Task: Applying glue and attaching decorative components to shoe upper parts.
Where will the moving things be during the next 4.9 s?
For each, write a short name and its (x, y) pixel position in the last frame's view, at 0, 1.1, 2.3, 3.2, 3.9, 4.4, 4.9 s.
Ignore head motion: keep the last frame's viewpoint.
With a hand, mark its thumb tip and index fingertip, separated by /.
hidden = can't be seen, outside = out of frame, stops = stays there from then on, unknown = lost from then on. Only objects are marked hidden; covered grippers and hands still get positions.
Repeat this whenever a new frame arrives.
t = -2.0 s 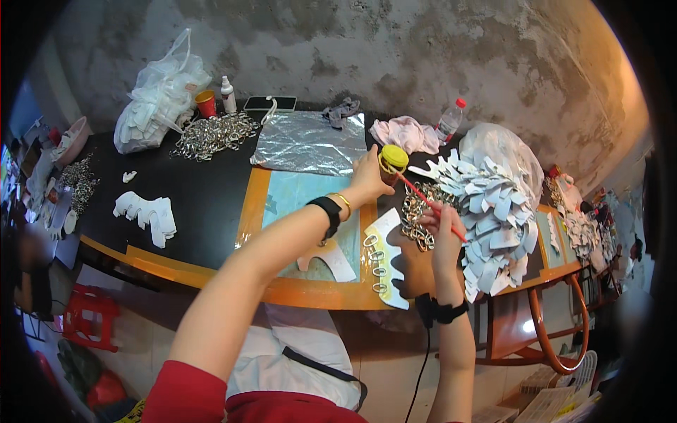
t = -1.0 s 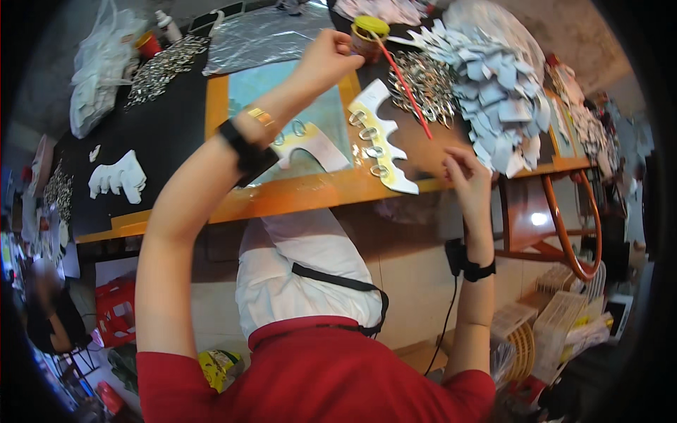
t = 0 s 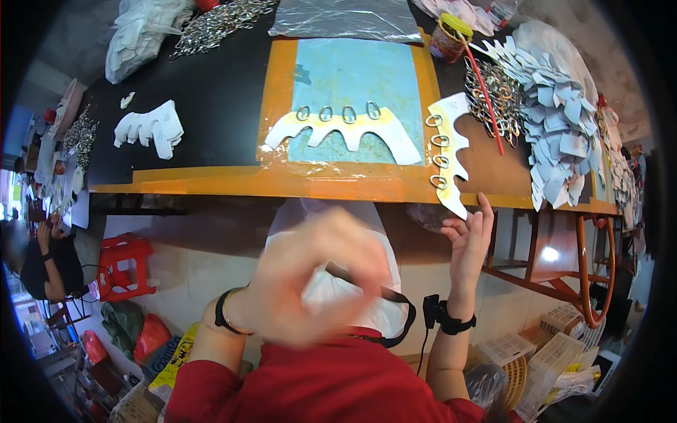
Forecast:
red-handled glue brush: (487, 97) (487, 97) (487, 97) (487, 97) (514, 65) (520, 42) (557, 78)
white scalloped shoe piece with four metal rings: (447, 154) (425, 166) (342, 72) (324, 76) stops
left hand: (367, 297)/(380, 285) (405, 217)/(407, 218) (277, 93)/(276, 91) (261, 142)/(259, 115) (455, 66)/(424, 9) (451, 57)/(422, 11) (453, 58)/(426, 11)
right hand: (474, 211)/(477, 195) (456, 132)/(450, 115) (425, 70)/(421, 42) (448, 124)/(446, 107) (515, 67)/(505, 59) (520, 43)/(513, 39) (571, 90)/(561, 83)

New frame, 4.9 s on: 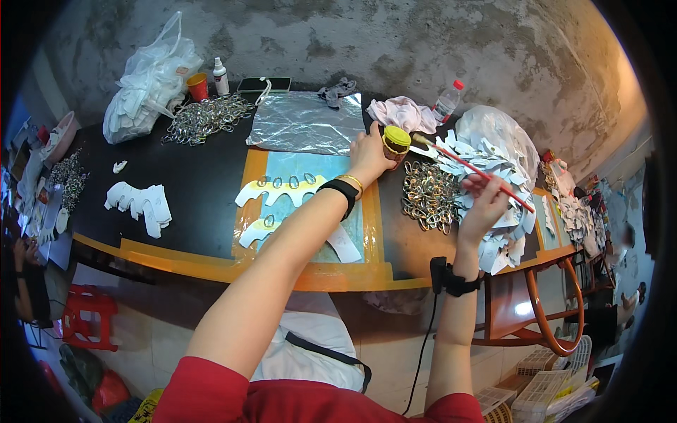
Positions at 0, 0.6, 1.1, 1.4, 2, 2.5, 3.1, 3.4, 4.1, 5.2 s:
red-handled glue brush: (476, 171) (382, 234) (294, 278) (286, 276) (285, 275) (299, 262) (293, 254) (326, 236) (314, 270) (330, 269)
left hand: (394, 164)/(374, 122) (261, 208)/(264, 193) (261, 259)/(255, 237) (260, 258)/(255, 238) unknown
right hand: (491, 176)/(483, 172) (427, 255)/(419, 250) (316, 290)/(321, 288) (306, 287)/(309, 284) (306, 286)/(310, 283) (322, 269)/(322, 263) (318, 261)/(313, 255) (348, 252)/(346, 247) (331, 280)/(333, 275) (352, 276)/(353, 276)

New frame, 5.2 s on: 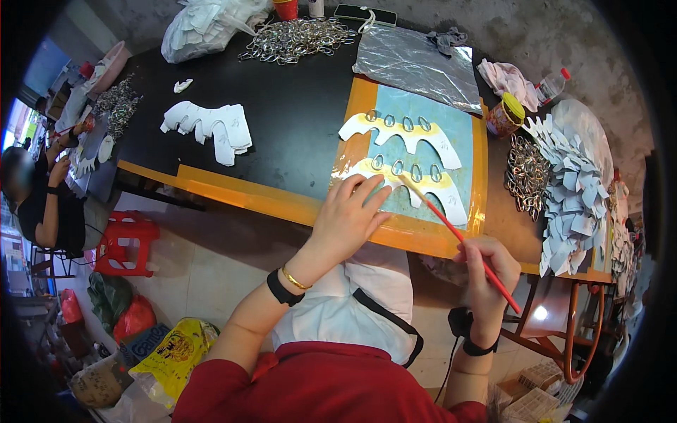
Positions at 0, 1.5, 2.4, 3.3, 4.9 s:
red-handled glue brush: (461, 239) (453, 240) (502, 249) (569, 194) (582, 158)
left hand: (386, 215)/(388, 190) (400, 214)/(403, 196) (396, 214)/(407, 197) unknown
right hand: (467, 247)/(467, 248) (455, 250)/(458, 248) (507, 260)/(504, 261) (571, 203)/(569, 199) (594, 155)/(582, 158)

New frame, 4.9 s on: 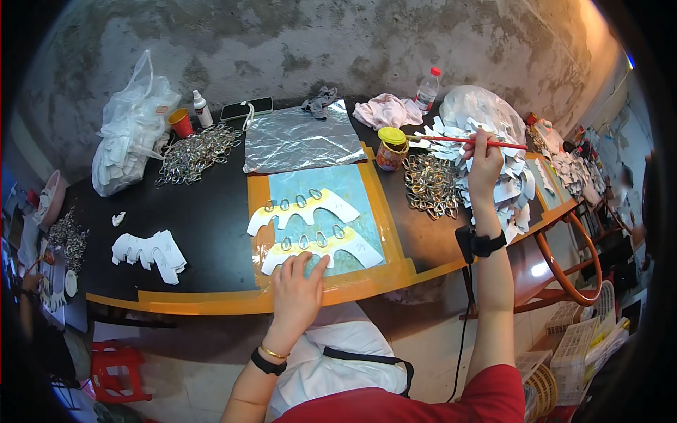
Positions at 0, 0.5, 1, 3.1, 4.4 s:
red-handled glue brush: (469, 141) (466, 137) (433, 136) (450, 143) (397, 261)
right hand: (479, 130)/(469, 140) (480, 125)/(472, 134) (434, 125)/(435, 135) (465, 130)/(456, 139) (415, 258)/(407, 262)

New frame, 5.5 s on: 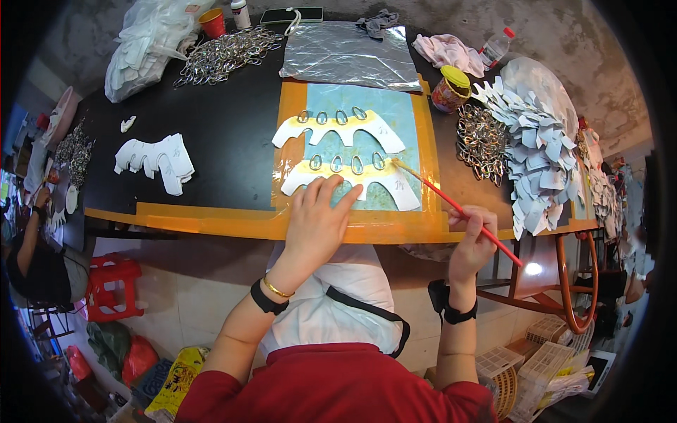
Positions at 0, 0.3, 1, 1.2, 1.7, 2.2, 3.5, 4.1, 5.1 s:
red-handled glue brush: (461, 211) (451, 210) (450, 211) (466, 207) (531, 144) (506, 117) (520, 129) stops
white scalloped shoe piece with four metal rings: (338, 126) (338, 126) (338, 126) (338, 126) (338, 126) (338, 126) (352, 126) (465, 131) (433, 210)
left hand: (343, 211)/(359, 188) (355, 216)/(365, 196) (398, 225)/(401, 199) (399, 226)/(403, 199) (395, 225)/(399, 199) (394, 229)/(398, 203) (314, 108)/(315, 115) (469, 138)/(473, 140) (406, 251)/(410, 247)
right hand: (477, 213)/(467, 214) (465, 211)/(456, 213) (451, 215)/(451, 212) (470, 216)/(468, 212) (542, 144)/(530, 143) (509, 113)/(501, 115) (508, 420)/outside (444, 324)/(442, 322) (440, 256)/(433, 255)

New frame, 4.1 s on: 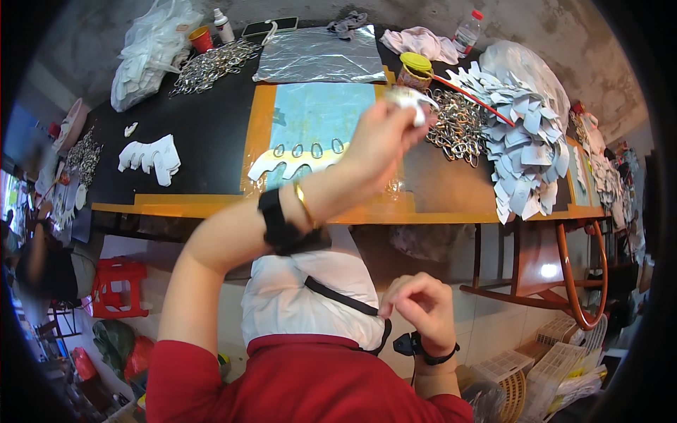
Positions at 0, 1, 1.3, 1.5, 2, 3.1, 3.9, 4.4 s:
white scalloped shoe piece with four metal rings: (410, 104) (405, 195) (405, 197) (403, 199) (403, 207) (402, 204) (402, 194) (405, 194)
left hand: (413, 108)/(419, 110) (374, 235)/(381, 233) (371, 237)/(381, 236) (378, 234)/(392, 231) (388, 240)/(404, 235) (384, 238)/(392, 238) (392, 239)/(395, 239) (393, 238)/(394, 241)
right hand: (398, 303)/(394, 300) (412, 241)/(406, 240) (410, 242)/(404, 241) (411, 245)/(404, 244) (411, 252)/(405, 254) (407, 243)/(409, 248) (400, 241)/(403, 237) (402, 241)/(407, 242)

